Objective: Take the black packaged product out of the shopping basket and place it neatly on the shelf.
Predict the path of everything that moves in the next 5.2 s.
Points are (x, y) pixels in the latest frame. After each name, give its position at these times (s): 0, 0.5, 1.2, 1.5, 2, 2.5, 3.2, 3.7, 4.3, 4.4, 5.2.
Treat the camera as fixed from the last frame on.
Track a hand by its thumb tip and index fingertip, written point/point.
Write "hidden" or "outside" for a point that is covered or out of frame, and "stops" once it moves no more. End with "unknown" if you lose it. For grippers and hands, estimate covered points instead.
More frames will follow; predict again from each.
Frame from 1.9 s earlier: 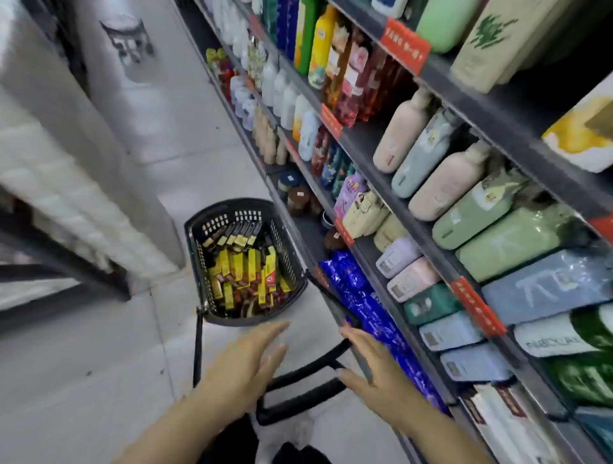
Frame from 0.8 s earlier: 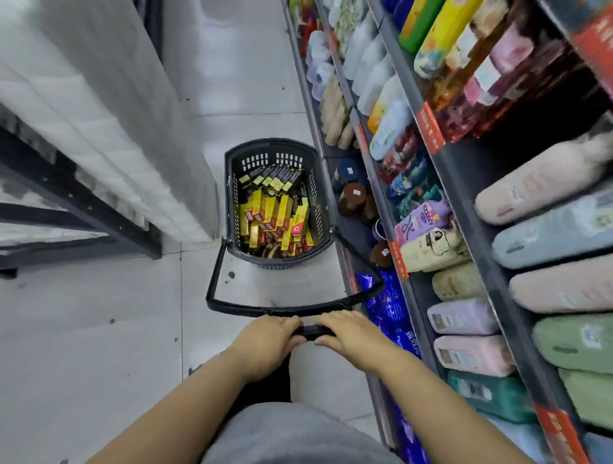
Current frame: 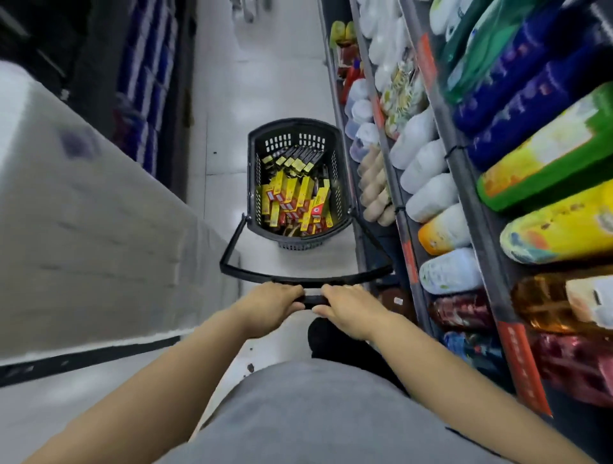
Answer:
black shopping basket: (299, 184) (299, 64) outside outside outside outside outside outside outside outside outside
left hand: (306, 300)/(298, 299) (300, 148)/(293, 153) outside/(285, 8) outside outside outside outside outside outside outside outside
right hand: (312, 304)/(327, 304) (303, 151)/(314, 155) outside/(305, 1) outside outside outside outside outside outside outside outside

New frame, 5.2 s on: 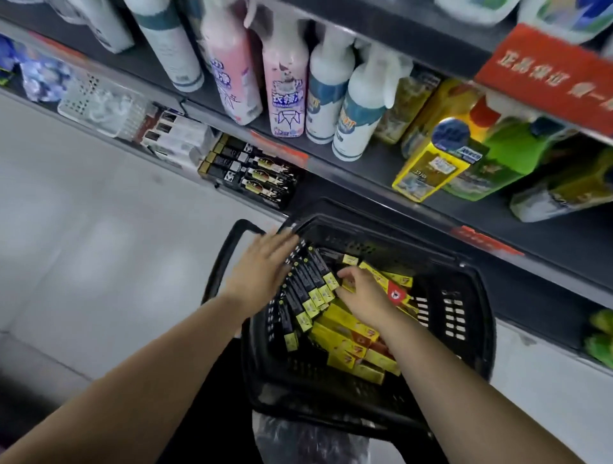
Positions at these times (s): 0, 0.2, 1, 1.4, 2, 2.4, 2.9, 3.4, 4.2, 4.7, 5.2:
black shopping basket: (369, 325) (358, 309) stops
slim black box with yellow end: hidden hidden (332, 271) (313, 264) (309, 259) (303, 262) (289, 262) (297, 261) (267, 256) (219, 240) (211, 239)
slim black box with yellow end: hidden hidden hidden hidden (317, 286) (315, 269) (301, 268) (311, 264) (281, 262) (235, 242) (226, 238)
slim black box with yellow end: hidden hidden hidden hidden hidden hidden hidden (323, 268) (293, 266) (249, 247) (239, 240)
slim black box with yellow end: hidden hidden hidden hidden hidden hidden hidden hidden hidden (293, 279) (288, 266)
left hand: (287, 264)/(292, 235) (315, 271)/(322, 257) (316, 267)/(315, 259) (319, 280)/(320, 252) (315, 261)/(316, 245) (313, 262)/(312, 250) (304, 266)/(299, 261) (311, 260)/(310, 256) (293, 271)/(282, 246) (249, 250)/(232, 227) (237, 240)/(227, 232)
right hand: (334, 285)/(336, 273) (332, 279)/(334, 268) (326, 267)/(326, 259) (336, 259)/(321, 264) (319, 282)/(320, 282) (310, 269)/(318, 265) (290, 289)/(305, 271) (318, 275)/(324, 258) (289, 295)/(300, 283) (288, 253)/(286, 248) (295, 240)/(302, 226)

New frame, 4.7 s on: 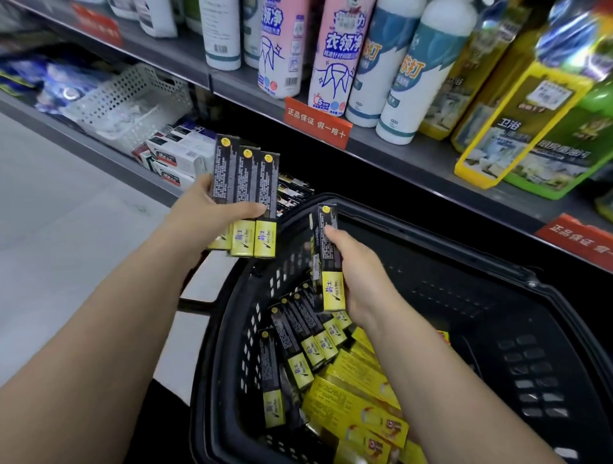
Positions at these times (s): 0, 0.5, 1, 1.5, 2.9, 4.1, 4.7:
slim black box with yellow end: (223, 191) (206, 206) (287, 237) (259, 211) (261, 222) (270, 219) (281, 223)
slim black box with yellow end: (245, 202) (227, 211) (303, 237) (274, 214) (274, 227) (294, 227) (320, 229)
slim black box with yellow end: (267, 205) (247, 210) (327, 234) (289, 213) (326, 213) (313, 235) (313, 235)
slim black box with yellow end: (330, 258) (325, 236) (394, 213) (336, 228) (295, 232) stops
left hand: (266, 209)/(244, 185) (243, 214)/(231, 206) (322, 231)/(316, 237) (288, 215)/(277, 218) (286, 230)/(274, 219) (292, 217)/(290, 219) (287, 216)/(282, 224)
right hand: (322, 228)/(312, 234) (330, 215)/(339, 201) (394, 194)/(404, 193) (337, 221)/(352, 225) (326, 205)/(331, 202) (297, 235)/(290, 203) (346, 238)/(337, 228)

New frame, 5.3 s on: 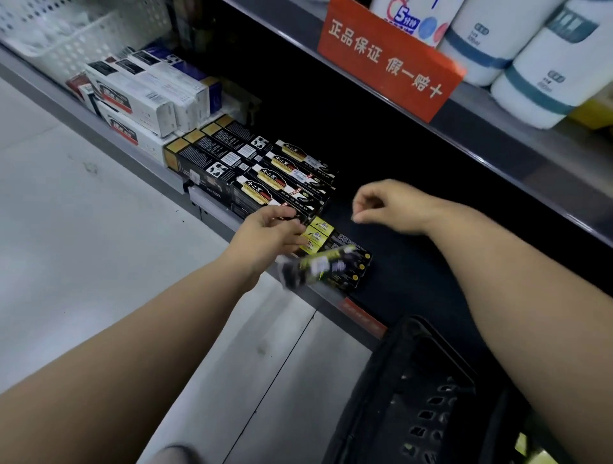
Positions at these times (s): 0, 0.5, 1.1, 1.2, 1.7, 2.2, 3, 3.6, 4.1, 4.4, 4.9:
slim black box with yellow end: (321, 265) (257, 425) (251, 435) (256, 435) (281, 278) (370, 221) (347, 233) stops
left hand: (299, 223)/(298, 215) (306, 352)/(308, 324) (246, 420)/(256, 401) (247, 427)/(264, 393) (277, 285)/(277, 273) (301, 255)/(308, 235) (332, 264)/(342, 234) outside outside outside/(534, 451) outside/(543, 411)
right hand: (350, 222)/(349, 217) (329, 305)/(314, 286) (308, 304)/(301, 290) (306, 301)/(301, 289) (306, 298)/(286, 267) (371, 235)/(371, 222) (365, 241)/(356, 212) outside/(527, 447) outside/(485, 463) outside outside/(447, 452)

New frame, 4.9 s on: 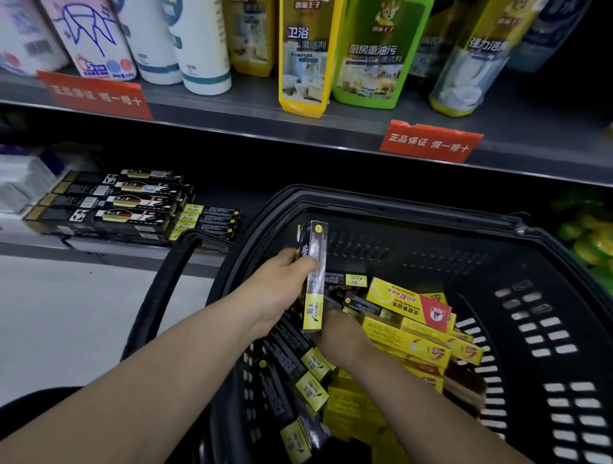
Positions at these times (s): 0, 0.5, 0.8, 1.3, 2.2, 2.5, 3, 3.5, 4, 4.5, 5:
slim black box with yellow end: (314, 276) (293, 273) (294, 273) (295, 266) (231, 243) (181, 231) (119, 262) (198, 246) (143, 241) (137, 234) (158, 225)
slim black box with yellow end: hidden (316, 276) (316, 285) (320, 268) (261, 239) (214, 228) (149, 250) (223, 236) (165, 231) (156, 226) (175, 218)
slim black box with yellow end: hidden hidden hidden (359, 281) (288, 240) (241, 227) (171, 238) (243, 226) (181, 221) (170, 217) (191, 212)
slim black box with yellow end: hidden hidden hidden hidden (308, 334) (241, 229) (196, 209) (277, 199) (232, 187) (209, 199) (199, 198)
left hand: (320, 258)/(309, 248) (319, 252)/(318, 258) (326, 275)/(315, 255) (325, 248)/(311, 241) (280, 235)/(265, 213) (229, 225)/(220, 199) (160, 230)/(161, 241) (236, 219)/(235, 225) (174, 214)/(161, 224) (161, 209)/(144, 216) (181, 204)/(173, 206)
right hand: (311, 327)/(316, 311) (319, 280)/(314, 272) (311, 341)/(316, 331) (338, 295)/(350, 278) (297, 338)/(313, 332) (245, 204)/(265, 212) (200, 184)/(197, 163) (279, 181)/(277, 170) (239, 172)/(260, 181) (227, 203)/(233, 197) (167, 188)/(168, 190)

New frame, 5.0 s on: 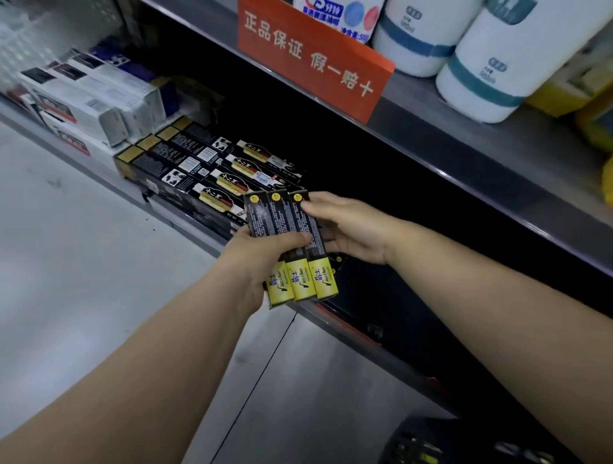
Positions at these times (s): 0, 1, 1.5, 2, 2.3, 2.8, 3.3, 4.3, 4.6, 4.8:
slim black box with yellow end: (268, 249) (252, 244) (267, 245) (283, 241) (290, 245) (357, 188) (337, 195) (428, 254) stops
slim black box with yellow end: (290, 246) (280, 242) (355, 201) (333, 204) stops
slim black box with yellow end: (313, 245) (326, 212) stops
left hand: (313, 238)/(294, 227) (297, 234)/(273, 223) (291, 216)/(282, 229) (298, 216)/(285, 234) (311, 226)/(295, 229) (316, 242)/(303, 224) (326, 245)/(324, 234) outside outside outside
right hand: (299, 203)/(292, 199) (336, 221)/(339, 203) (367, 183)/(376, 184) (357, 220)/(346, 206) (312, 245)/(289, 182) (371, 201)/(376, 185) (358, 216)/(352, 186) outside outside outside

